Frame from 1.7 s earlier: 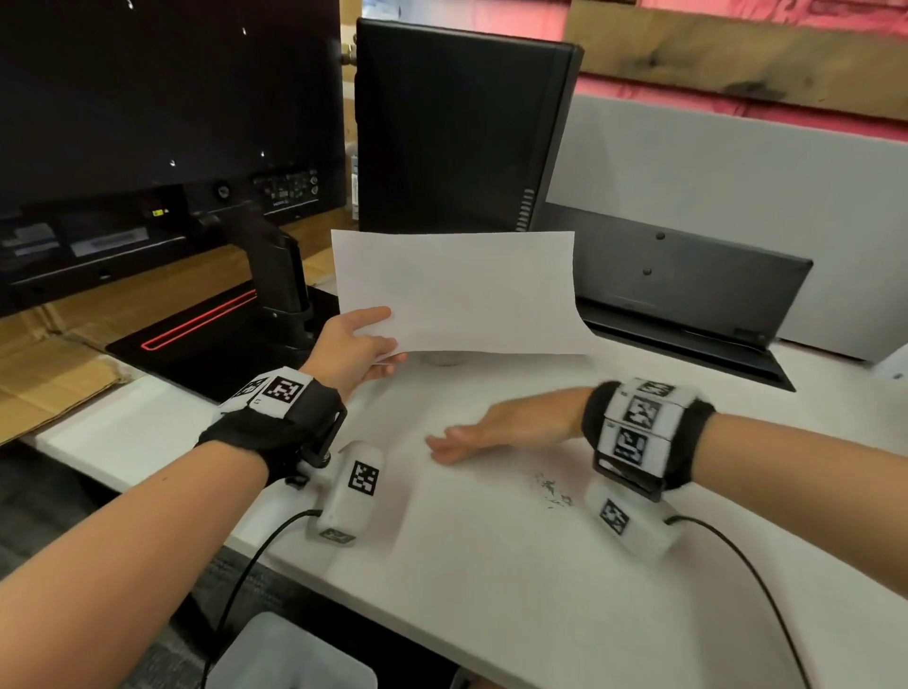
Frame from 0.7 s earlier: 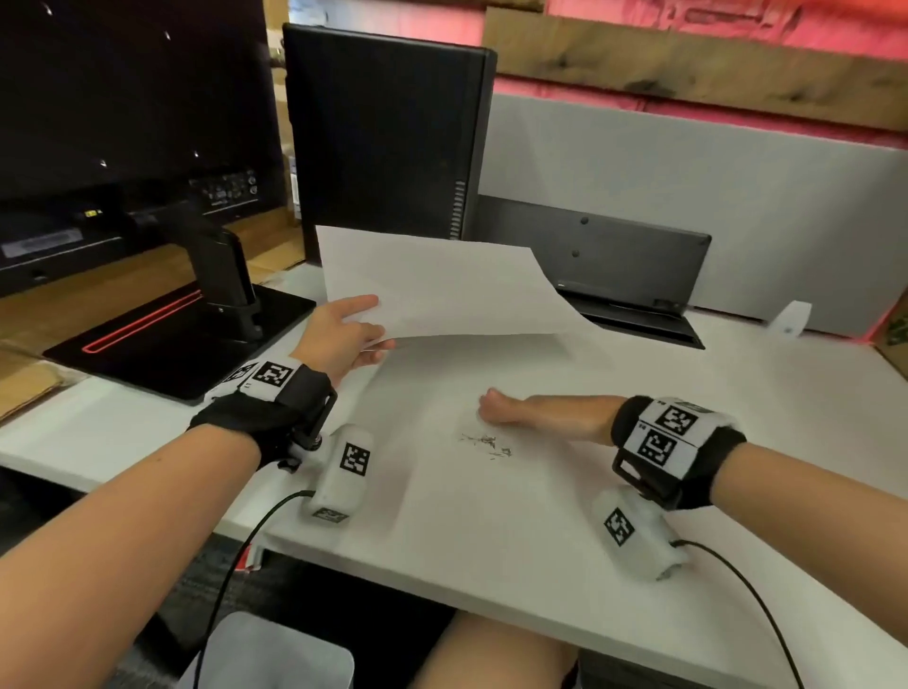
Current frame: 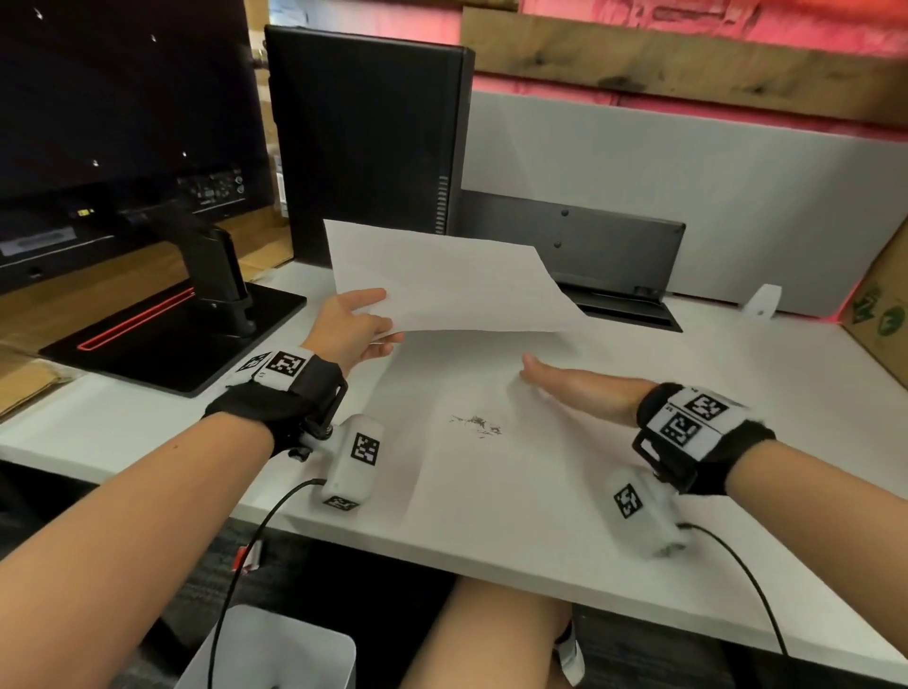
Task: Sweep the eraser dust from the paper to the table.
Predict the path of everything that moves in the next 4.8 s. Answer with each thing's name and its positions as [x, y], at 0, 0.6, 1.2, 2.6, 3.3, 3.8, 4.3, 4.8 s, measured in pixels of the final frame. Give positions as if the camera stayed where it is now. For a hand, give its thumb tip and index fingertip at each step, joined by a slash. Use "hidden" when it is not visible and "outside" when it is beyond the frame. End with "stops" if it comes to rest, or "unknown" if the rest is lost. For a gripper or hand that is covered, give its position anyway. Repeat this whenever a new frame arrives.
white sheet of paper: [443, 281] [445, 278] [430, 276] [422, 257] [429, 267] [423, 258] [423, 255] [424, 271]
left hand: [388, 324]/[386, 292] [388, 319]/[387, 287] [377, 316]/[374, 287] [357, 297]/[354, 276] [357, 304]/[352, 290] [327, 290]/[333, 285] [331, 284]/[336, 280] [329, 298]/[337, 290]
right hand: [515, 351]/[518, 377] [513, 352]/[519, 382] [477, 363]/[489, 410] [483, 361]/[484, 371] [497, 350]/[467, 381] [484, 328]/[457, 362] [458, 363]/[432, 379] [440, 335]/[439, 334]

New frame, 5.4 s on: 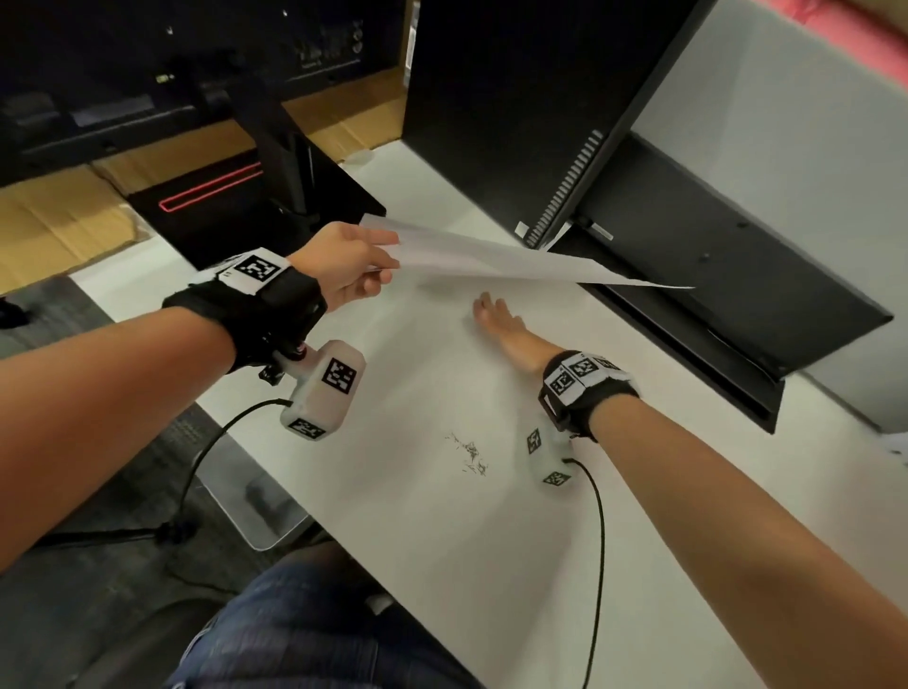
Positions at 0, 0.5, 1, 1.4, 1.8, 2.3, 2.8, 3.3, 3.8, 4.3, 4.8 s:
white sheet of paper: [505, 261] [499, 301] [511, 332] [508, 345] [518, 369] [515, 382] [521, 391] [509, 370] [499, 353] [505, 312] [514, 292]
left hand: [386, 264]/[394, 242] [391, 310]/[402, 282] [410, 333]/[427, 304] [405, 346]/[420, 319] [411, 361]/[431, 335] [405, 375]/[427, 346] [411, 381]/[430, 352] [403, 365]/[419, 334] [396, 348]/[412, 317] [404, 311]/[415, 281] [402, 281]/[417, 252]
right hand: [484, 323]/[481, 309] [581, 360]/[552, 357] [555, 428]/[539, 410] [491, 442]/[497, 421] [582, 501]/[583, 498] [599, 520]/[617, 508] [532, 513]/[575, 524] [588, 562]/[612, 564] [546, 449]/[562, 443] [543, 396]/[528, 387] [501, 383]/[484, 376]

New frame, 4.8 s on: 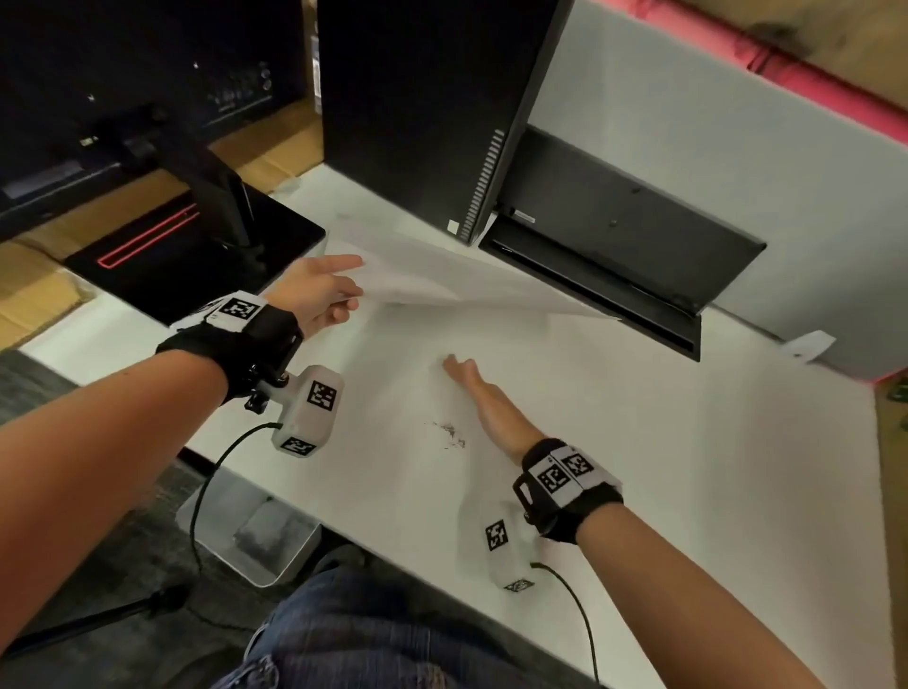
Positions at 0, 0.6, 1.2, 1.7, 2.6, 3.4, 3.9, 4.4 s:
white sheet of paper: [457, 280] [448, 235] [446, 231] [435, 245] [436, 291] [446, 300] [528, 284] [511, 306]
left hand: [355, 289]/[363, 262] [334, 261]/[337, 237] [336, 263]/[339, 238] [324, 274]/[325, 251] [335, 309]/[339, 279] [348, 323]/[341, 279] [347, 291]/[343, 290] [420, 368]/[405, 348]
right hand: [462, 361]/[446, 361] [474, 353]/[444, 358] [465, 352]/[440, 355] [433, 296]/[435, 288] [468, 390]/[463, 377] [475, 396]/[485, 367] [535, 338]/[532, 341] [530, 343]/[521, 343]

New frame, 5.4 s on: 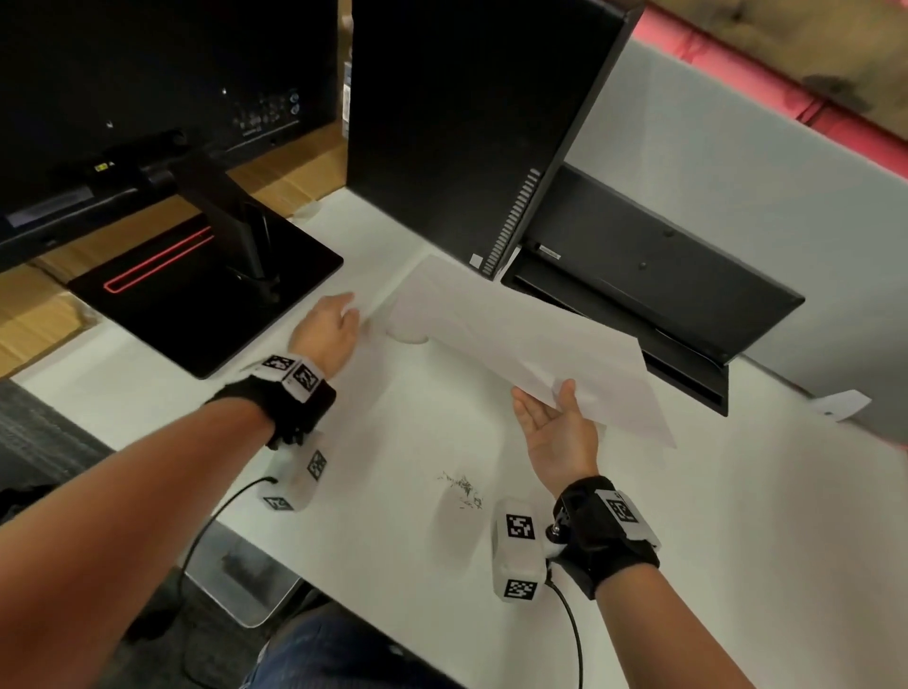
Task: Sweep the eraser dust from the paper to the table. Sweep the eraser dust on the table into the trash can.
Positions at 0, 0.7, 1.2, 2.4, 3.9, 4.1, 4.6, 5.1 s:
white sheet of paper: [525, 344] [531, 349] [549, 361] [523, 361] stops
left hand: [353, 309]/[353, 296] [457, 435]/[455, 417] [479, 453]/[471, 455] [437, 423]/[444, 423] [363, 408]/[351, 383] [392, 446]/[381, 414] [368, 402]/[381, 406] [341, 419]/[345, 408]
right hand: [567, 380]/[550, 385] [574, 387]/[558, 393] [573, 389]/[551, 395] [513, 453]/[515, 436] [476, 460]/[441, 449] [537, 472]/[506, 456] [445, 477]/[488, 468] [485, 472]/[503, 457]

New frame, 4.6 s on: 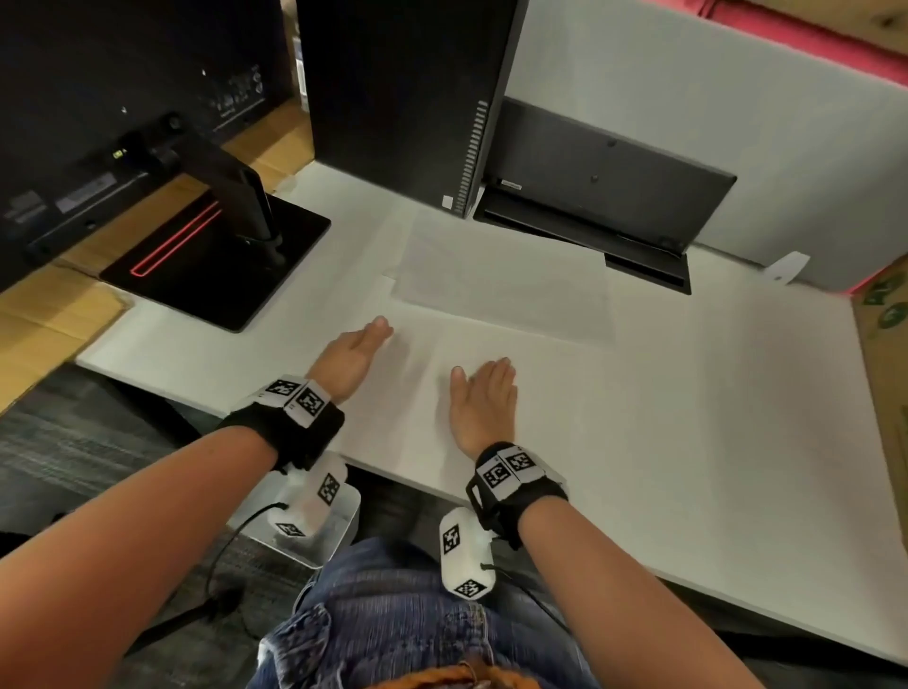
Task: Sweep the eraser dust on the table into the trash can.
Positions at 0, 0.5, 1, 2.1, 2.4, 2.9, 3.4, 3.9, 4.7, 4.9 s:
left hand: [383, 320]/[393, 330] [364, 334]/[362, 341] [366, 336]/[362, 343] [405, 359]/[397, 348] [387, 333]/[382, 334] [389, 332]/[387, 332] [376, 338]/[378, 339] [358, 337]/[348, 329] [399, 369]/[384, 349] [398, 350]/[392, 339]
right hand: [459, 371]/[494, 365] [492, 358]/[504, 353] [473, 341]/[479, 341] [508, 354]/[517, 354] [454, 341]/[452, 345] [463, 344]/[460, 349] [498, 344]/[492, 346] [491, 335]/[493, 340] [457, 336]/[432, 343] [444, 299]/[430, 320]

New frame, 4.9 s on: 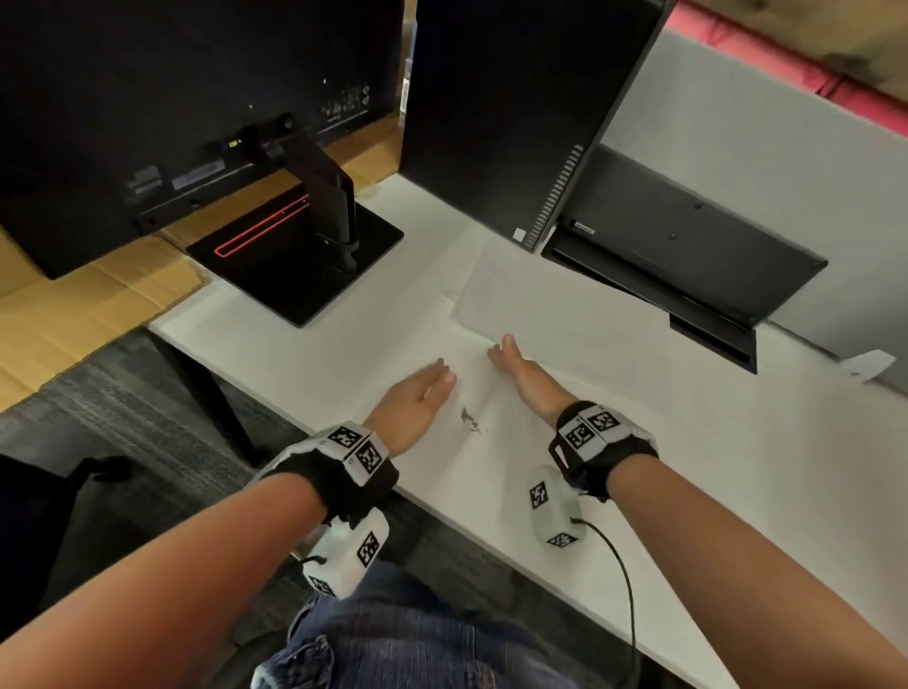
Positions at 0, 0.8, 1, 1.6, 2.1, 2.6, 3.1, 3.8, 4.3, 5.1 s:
left hand: [453, 376]/[445, 363] [416, 347]/[404, 333] [451, 392]/[447, 366] [432, 385]/[418, 361] [407, 367]/[390, 345] [389, 352]/[371, 335] [351, 316]/[353, 316] [320, 314]/[322, 318] [416, 389]/[405, 382] [446, 411]/[416, 384]
right hand: [506, 334]/[485, 350] [484, 378]/[445, 400] [557, 359]/[519, 363] [534, 382]/[535, 383] [492, 367]/[473, 371] [469, 357]/[440, 377] [393, 287]/[398, 297] [374, 364]/[362, 402] [389, 288]/[375, 316] [447, 304]/[423, 341]

